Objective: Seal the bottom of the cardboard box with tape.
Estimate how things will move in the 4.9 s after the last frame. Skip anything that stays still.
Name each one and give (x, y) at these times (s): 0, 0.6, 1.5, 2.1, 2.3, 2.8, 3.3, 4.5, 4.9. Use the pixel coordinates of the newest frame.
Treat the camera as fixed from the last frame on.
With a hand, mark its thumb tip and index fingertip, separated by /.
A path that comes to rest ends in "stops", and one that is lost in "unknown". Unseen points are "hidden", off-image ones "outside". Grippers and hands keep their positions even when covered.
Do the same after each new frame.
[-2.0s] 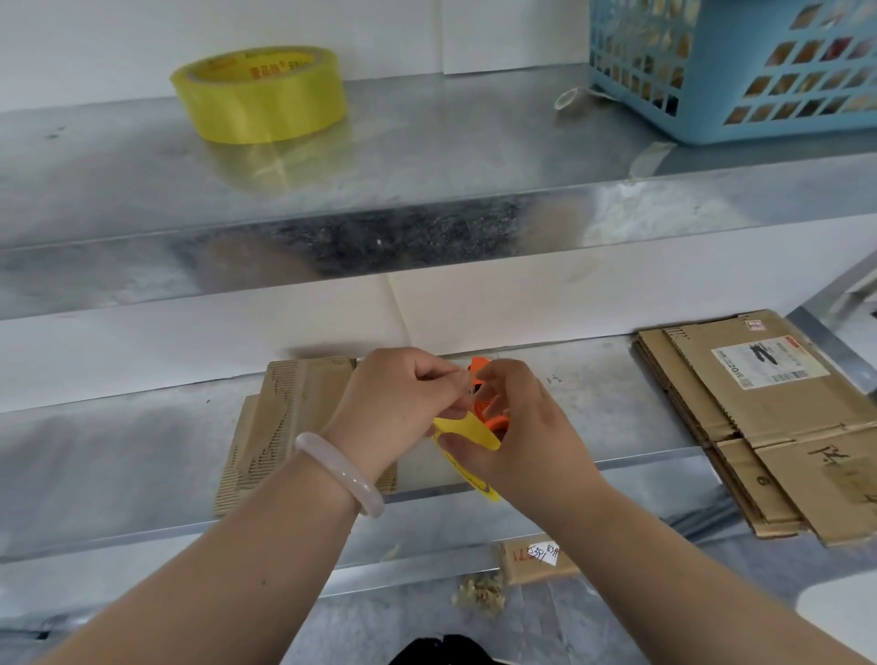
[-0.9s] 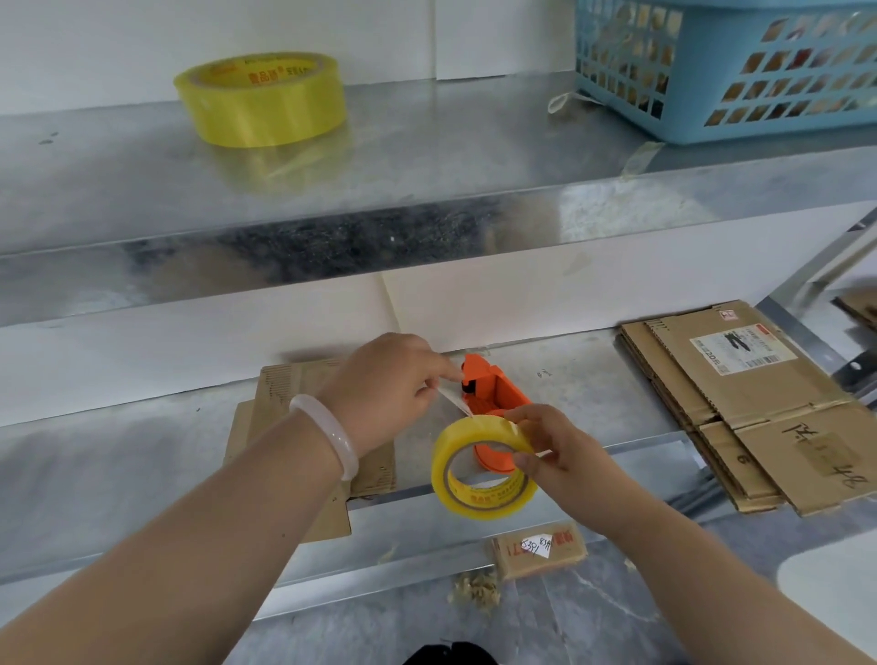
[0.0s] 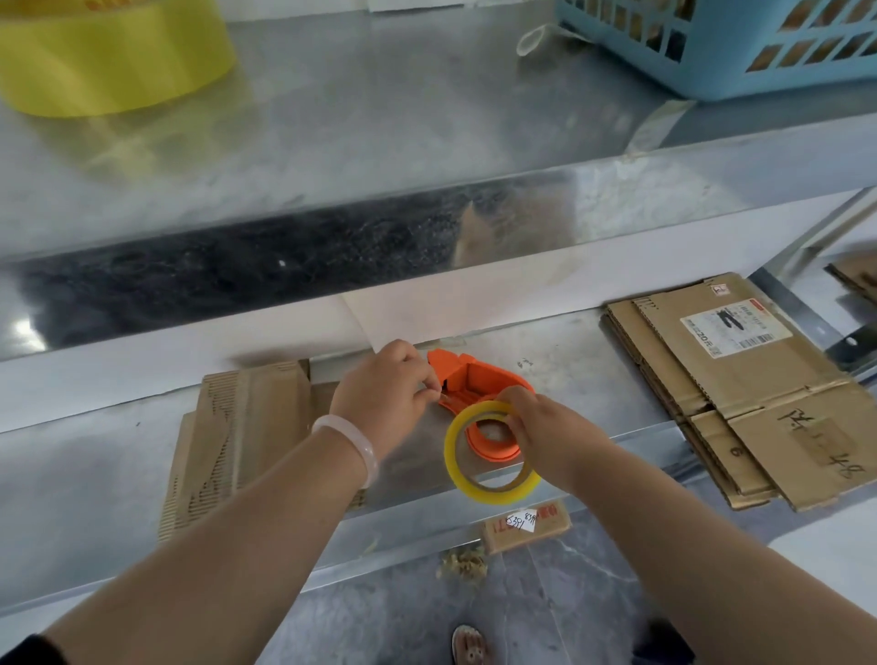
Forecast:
thin yellow tape roll: (493, 452) (470, 429) (484, 415) (478, 420) (472, 421) (447, 431) (446, 468) (462, 485) (443, 496)
orange tape dispenser: (482, 394) (482, 394) (482, 394) (476, 380) (467, 383) (456, 391) (463, 425) (474, 438) (444, 444)
left hand: (434, 383)/(434, 389) (418, 376)/(420, 381) (427, 376)/(430, 378) (416, 380)/(416, 383) (413, 379)/(413, 384) (408, 383)/(410, 387) (415, 409)/(417, 416) (406, 413)/(410, 408) (369, 435)/(373, 424)
right hand: (509, 414)/(503, 408) (487, 392)/(481, 384) (506, 390)/(486, 359) (512, 344)/(511, 369) (507, 372)/(505, 386) (495, 402)/(484, 422) (487, 446)/(483, 483) (502, 448)/(480, 467) (481, 455)/(456, 466)

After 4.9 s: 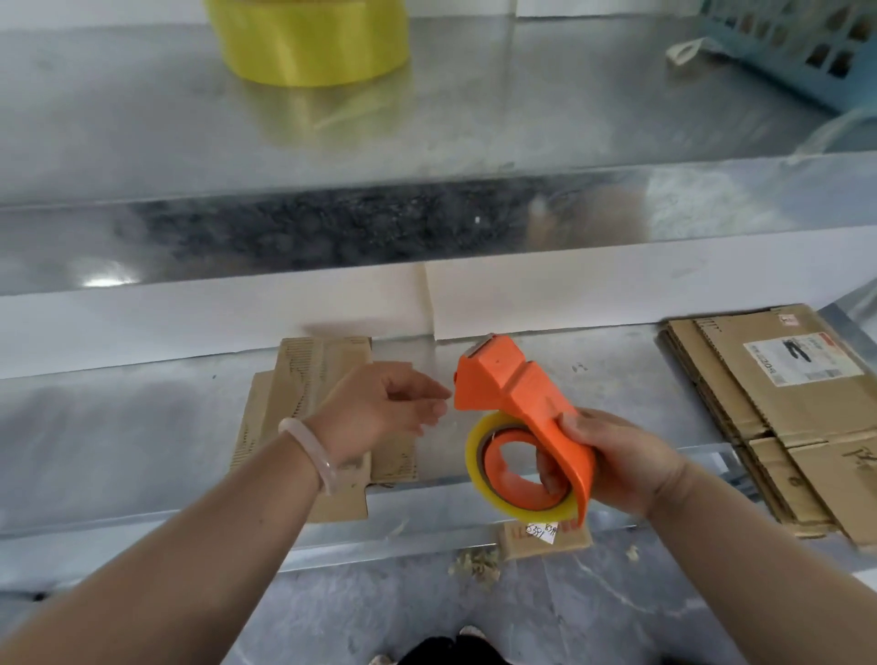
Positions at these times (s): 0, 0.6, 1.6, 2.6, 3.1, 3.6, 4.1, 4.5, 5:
thin yellow tape roll: (522, 469) (495, 488) hidden (580, 483) (574, 502) (607, 521) (614, 525) (624, 504) (620, 517)
orange tape dispenser: (528, 421) (481, 435) (438, 464) (488, 452) (483, 468) (509, 491) (519, 493) (518, 459) (481, 479)
left hand: (445, 408)/(448, 399) (394, 407)/(407, 387) (323, 415)/(326, 385) (232, 406)/(243, 410) (315, 406)/(324, 412) (365, 424)/(375, 433) (407, 427)/(412, 443) (293, 379)/(300, 381) (396, 434)/(405, 440)
right hand: (570, 433)/(531, 446) (501, 436)/(483, 366) (463, 462)/(433, 416) (476, 447)/(456, 406) (454, 447)/(443, 423) (480, 465)/(469, 444) (488, 468)/(473, 445) (486, 436)/(472, 409) (460, 452)/(446, 427)

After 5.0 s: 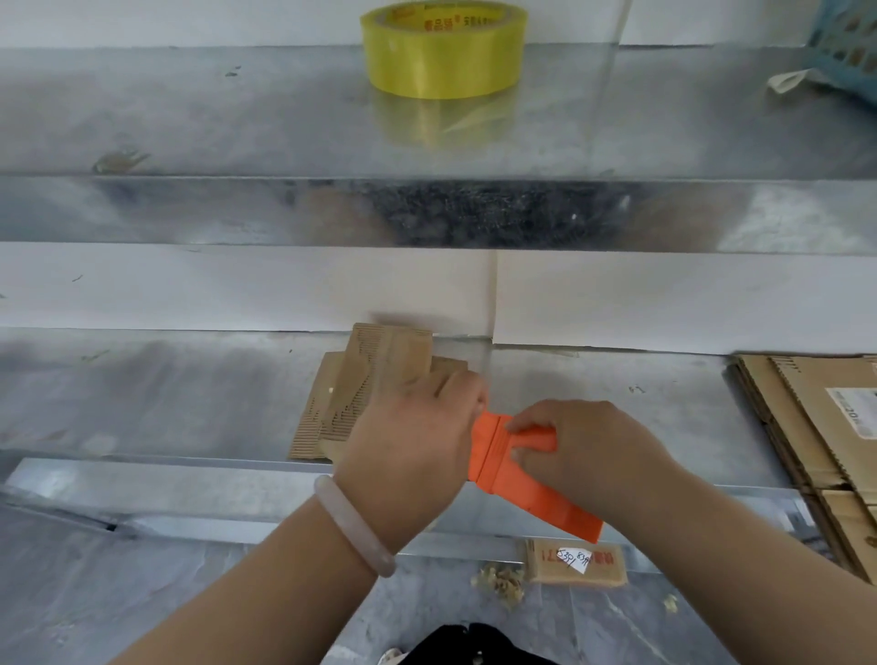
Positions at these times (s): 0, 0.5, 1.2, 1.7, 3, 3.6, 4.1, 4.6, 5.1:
thin yellow tape roll: (670, 528) (664, 541) (647, 475) (639, 444) stops
orange tape dispenser: (530, 473) (577, 480) (590, 407) stops
strip of clear tape: hidden (429, 292) (424, 413) (452, 426) (355, 453) (362, 451) (367, 450) stops
left hand: (463, 410)/(470, 417) (406, 184)/(436, 204) (379, 350)/(394, 372) (406, 358)/(420, 381) (280, 442)/(288, 443) (303, 426)/(306, 431) (309, 431)/(313, 432) (316, 436)/(322, 437) (320, 440)/(320, 447)
right hand: (515, 443)/(503, 419) (565, 446)/(554, 425) (588, 437)/(581, 388) (479, 425)/(435, 415) (411, 454)/(411, 452) (421, 445)/(419, 453) (421, 444)/(419, 442) (421, 447)/(422, 452) (412, 461)/(411, 463)

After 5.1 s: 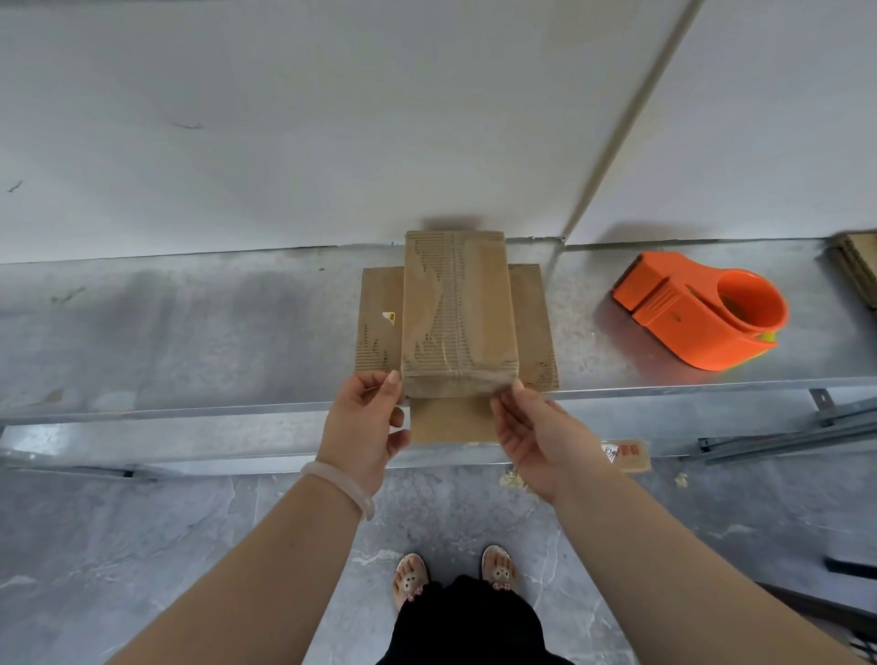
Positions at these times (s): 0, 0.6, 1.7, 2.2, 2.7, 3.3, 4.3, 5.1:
strip of clear tape: (459, 381) (459, 375) (459, 363) stops
left hand: (395, 372)/(397, 380) (459, 373)/(449, 364) (408, 379)/(403, 343) (396, 377)/(399, 351) (398, 371)/(406, 357) (447, 422)/(457, 368) (418, 365)/(419, 333) (445, 337)/(396, 299)
right hand: (506, 385)/(507, 388) (480, 367)/(474, 366) (514, 381)/(516, 369) (528, 377)/(523, 369) (513, 374)/(511, 365) (499, 422)/(475, 371) (496, 358)/(488, 335) (479, 341)/(515, 296)

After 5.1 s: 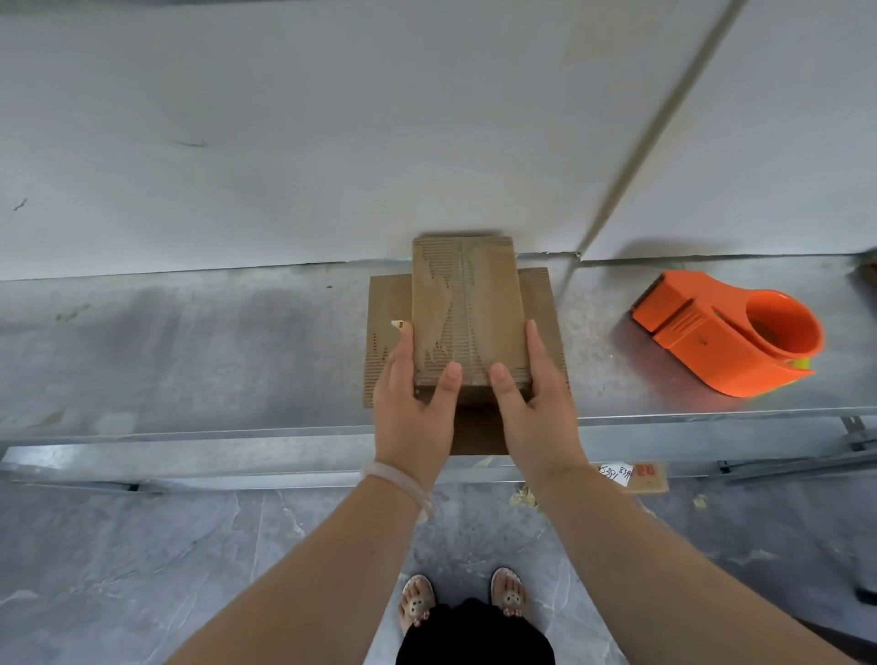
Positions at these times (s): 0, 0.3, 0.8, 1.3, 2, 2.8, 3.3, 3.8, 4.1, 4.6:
small cardboard box with open flaps: (467, 324) (467, 324) (469, 322) (459, 335) (459, 339) (487, 378) (459, 372) (485, 365) (480, 353) (479, 337)
left hand: (457, 361)/(406, 319) (419, 363)/(408, 327) (418, 384)/(416, 342) (406, 378)/(417, 356) (476, 345)/(410, 289) (495, 445)/(505, 336) (392, 400)/(358, 353) (460, 363)/(421, 302) (458, 423)/(423, 357) (446, 398)/(449, 339)
right hand: (492, 364)/(530, 317) (529, 364)/(530, 325) (528, 390)/(523, 355) (525, 409)/(511, 373) (533, 327)/(513, 290) (485, 272)/(459, 252) (521, 344)/(528, 326) (514, 433)/(508, 358) (507, 406)/(507, 349) (735, 371)/(786, 314)

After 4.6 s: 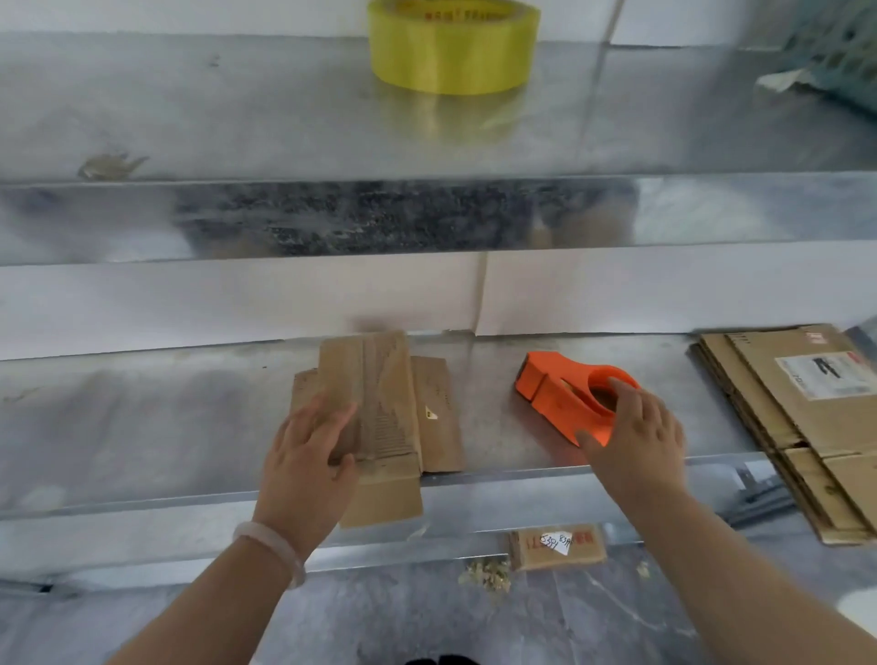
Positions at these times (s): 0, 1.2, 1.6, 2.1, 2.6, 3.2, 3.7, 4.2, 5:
thin yellow tape roll: hidden (458, 411) (440, 424) (423, 498) (430, 490) (440, 489) (430, 547) (425, 538) hidden
orange tape dispenser: (575, 398) (467, 466) (450, 481) (470, 455) (483, 437) (468, 431) (452, 485) (446, 487) (433, 489)
left hand: (347, 460)/(351, 410) (400, 393)/(425, 388) (364, 383)/(408, 420) (372, 398)/(400, 403) (451, 518)/(416, 399) (471, 538)/(397, 385) (377, 380)/(415, 403) (385, 407)/(395, 421) (373, 429)/(393, 425)
right hand: (579, 430)/(610, 384) (488, 517)/(493, 476) (471, 538)/(468, 486) (473, 544)/(455, 496) (485, 474)/(436, 461) (480, 444)/(421, 455) (500, 555)/(453, 533) (477, 527)/(453, 505) (468, 513)/(445, 447)

